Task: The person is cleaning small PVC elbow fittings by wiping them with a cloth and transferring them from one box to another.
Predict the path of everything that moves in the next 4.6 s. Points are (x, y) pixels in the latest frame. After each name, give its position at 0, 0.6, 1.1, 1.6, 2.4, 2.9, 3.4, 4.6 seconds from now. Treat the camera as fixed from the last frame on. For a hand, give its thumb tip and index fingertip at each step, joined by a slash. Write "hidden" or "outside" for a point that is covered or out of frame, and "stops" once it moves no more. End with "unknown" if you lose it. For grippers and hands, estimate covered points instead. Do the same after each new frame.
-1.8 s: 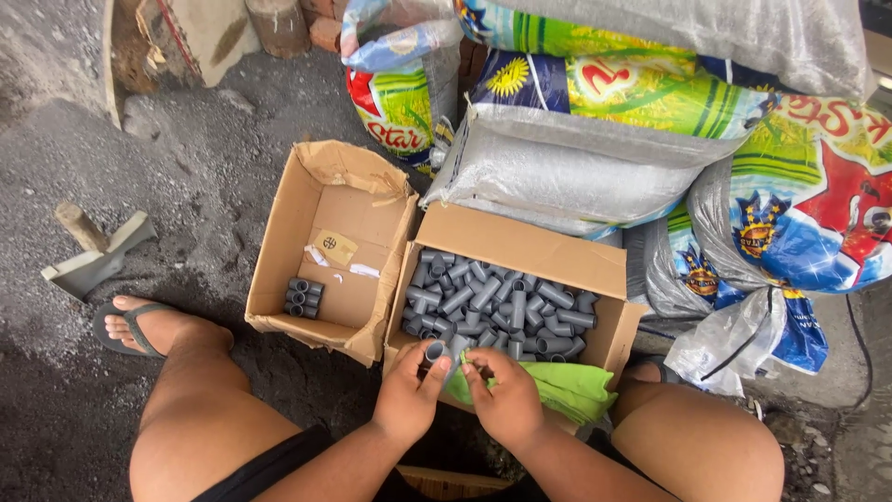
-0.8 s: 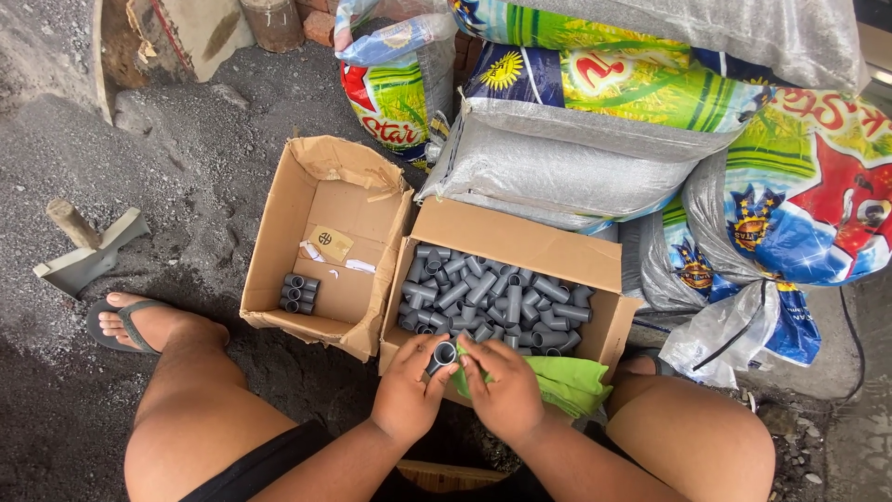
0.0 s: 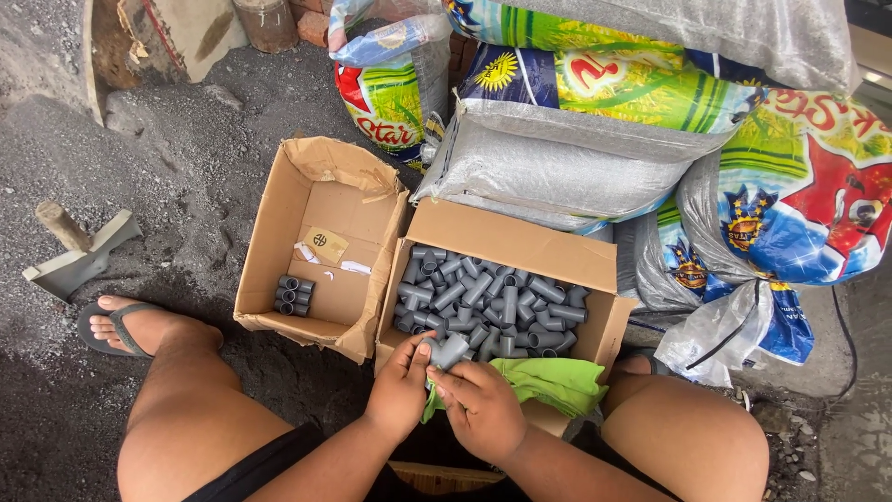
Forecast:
left hand: (425, 345)/(438, 336) (427, 347)/(445, 338) (433, 343)/(462, 363) (448, 362)/(456, 339) (443, 366)/(426, 324) (444, 370)/(445, 336) (443, 372)/(430, 333) (443, 368)/(436, 332)
right hand: (443, 388)/(427, 370) (458, 371)/(446, 350) (455, 369)/(441, 353) (470, 357)/(458, 335) (460, 373)/(448, 346) (458, 364)/(452, 344) (464, 359)/(466, 331) (454, 368)/(448, 356)

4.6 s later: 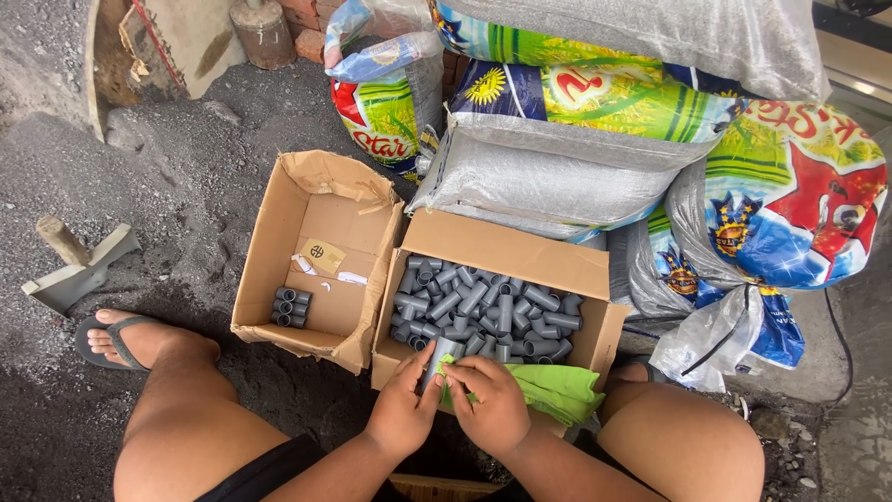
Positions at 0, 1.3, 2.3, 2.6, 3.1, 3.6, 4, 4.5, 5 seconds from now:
gray PVC tee fitting: (442, 361) (440, 369) (442, 365) (432, 367) (433, 377) (436, 376) (442, 367) (442, 369) (445, 373)
left hand: (438, 377)/(432, 341) (443, 390)/(442, 356) (442, 385)/(438, 359) (440, 377)/(432, 361) (445, 382)/(438, 364) (437, 373)/(424, 362) (432, 362)/(422, 368) (429, 359)/(424, 362) (450, 384)/(455, 357)
right hand: (449, 377)/(443, 364) (454, 373)/(446, 353) (459, 365)/(454, 344) (440, 391)/(435, 352) (457, 377)/(441, 362) (455, 371)/(448, 352) (458, 363)/(458, 353) (449, 373)/(443, 360) (459, 370)/(453, 349)

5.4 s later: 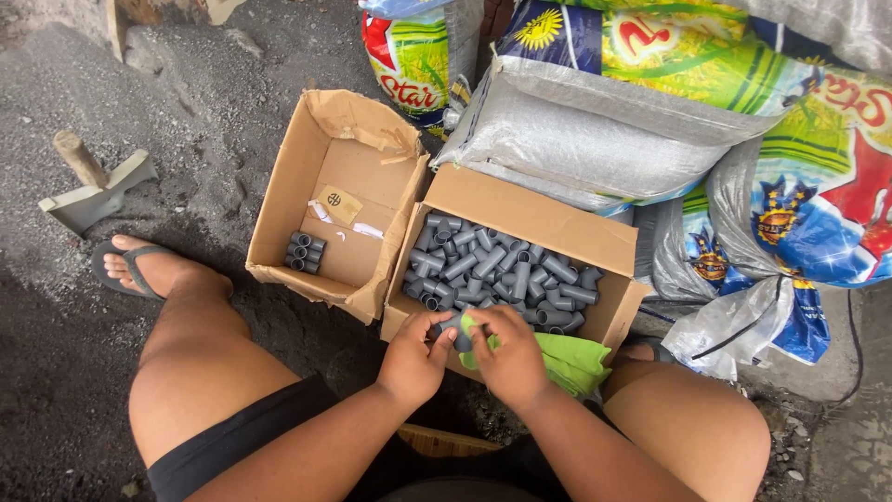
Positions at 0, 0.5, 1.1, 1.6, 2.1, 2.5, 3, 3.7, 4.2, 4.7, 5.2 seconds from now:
gray PVC tee fitting: (453, 332) (446, 331) (442, 326) (427, 326) (436, 325) (453, 300) (444, 293) (447, 307) (447, 334) (435, 342) (454, 326)
left hand: (450, 333)/(449, 317) (445, 325)/(442, 315) (436, 325)/(438, 309) (425, 327)/(425, 311) (437, 325)/(435, 303) (444, 310)/(439, 298) (437, 308)/(426, 305) (436, 329)/(430, 306) (460, 361)/(452, 308) (432, 299)/(447, 349) (452, 314)/(453, 328)
right hand: (471, 332)/(466, 312) (472, 331)/(464, 314) (457, 322)/(453, 306) (442, 336)/(438, 309) (449, 327)/(442, 308) (462, 314)/(456, 296) (458, 308)/(454, 297) (454, 315)/(450, 315) (452, 316)/(446, 319) (446, 336)/(455, 339) (469, 307)/(476, 321)

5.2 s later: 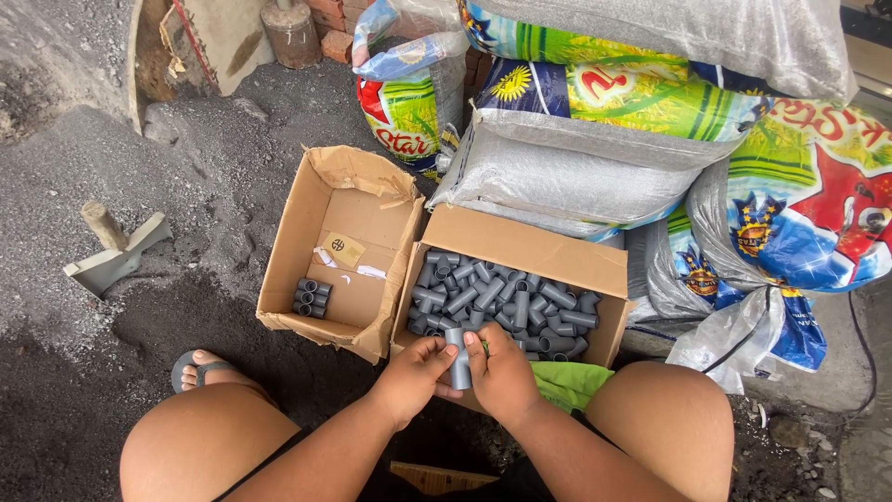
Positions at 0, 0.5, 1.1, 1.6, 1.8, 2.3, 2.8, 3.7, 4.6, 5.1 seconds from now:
gray PVC tee fitting: (457, 358) (457, 345) (453, 344) (451, 344) (448, 346) (445, 341) (461, 342) (457, 345) (449, 349) (444, 347)
left hand: (454, 347)/(456, 360) (455, 336)/(462, 344) (453, 344)/(454, 337) (447, 342)/(446, 340) (448, 345)/(449, 339) (441, 339)/(441, 333) (463, 349)/(464, 339) (449, 341)/(458, 336) (433, 337)/(439, 361) (424, 332)/(441, 348)
right hand: (470, 338)/(478, 352) (476, 350)/(470, 326) (468, 358)/(462, 340) (477, 341)/(473, 325) (461, 360)/(457, 345) (469, 345)/(470, 341) (481, 347)/(476, 338) (469, 351)/(465, 329) (445, 370)/(442, 356) (443, 372)/(430, 363)

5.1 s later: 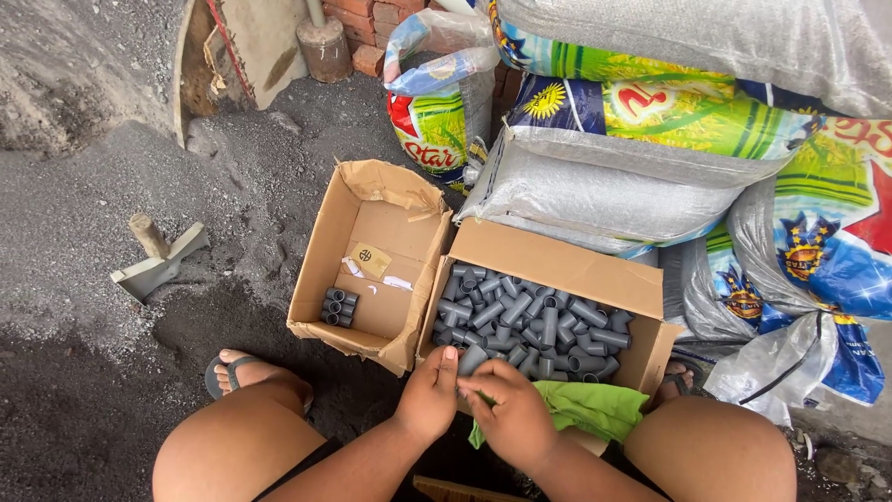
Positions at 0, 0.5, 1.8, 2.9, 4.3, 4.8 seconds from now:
gray PVC tee fitting: (470, 364) (469, 370) (477, 361) (463, 357) (363, 320) (360, 336)
lime green cloth: (583, 407) (588, 407) (592, 404) (588, 401) (514, 379) (508, 376)
left hand: (450, 348)/(467, 365) (450, 348)/(462, 368) (483, 369)/(483, 339) (478, 369)/(456, 352) (355, 320)/(357, 316) (370, 348)/(372, 350)
right hand: (469, 391)/(456, 381) (479, 376)/(471, 357) (497, 364)/(491, 351) (484, 381)/(490, 386) (487, 346)/(486, 343) (482, 342)/(482, 344)

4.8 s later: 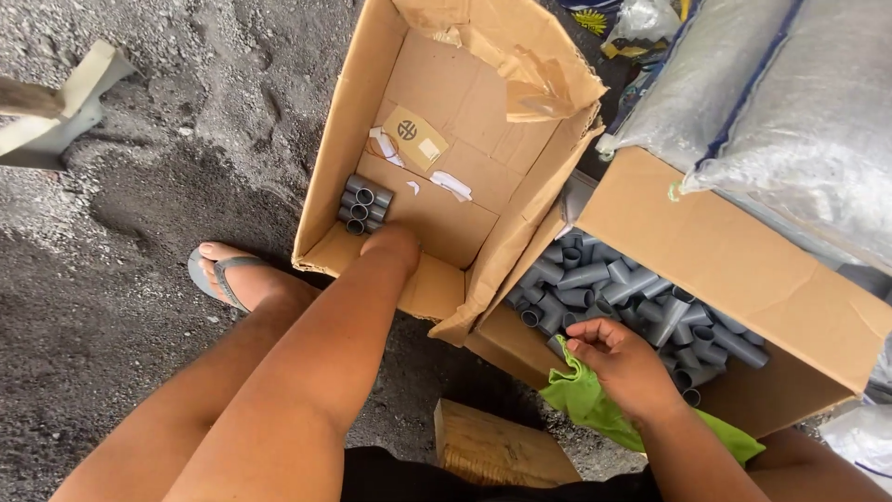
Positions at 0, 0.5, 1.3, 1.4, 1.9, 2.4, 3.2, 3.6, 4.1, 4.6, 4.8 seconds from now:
lime green cloth: (599, 406) (601, 403) (625, 424) (629, 427) (731, 495) outside outside outside outside outside outside
gray PVC tee fitting: hidden hidden hidden hidden hidden (629, 275) (668, 385) outside (638, 475) (596, 464) (609, 450)
left hand: (400, 265)/(402, 261) (432, 291)/(432, 243) (473, 220)/(459, 210) (500, 235)/(488, 219) (605, 356)/(600, 326) (605, 321)/(637, 274) (666, 391)/(678, 378) outside/(726, 471) (654, 499)/(667, 449) (614, 483)/(622, 432) (622, 472)/(622, 417)
right hand: (571, 343)/(565, 335) (576, 341)/(571, 335) (621, 359)/(616, 334) (636, 361)/(631, 336) (830, 425)/(805, 401) outside (860, 462)/(818, 453) outside/(729, 488) outside (632, 476)/(633, 440) (625, 494)/(619, 448)

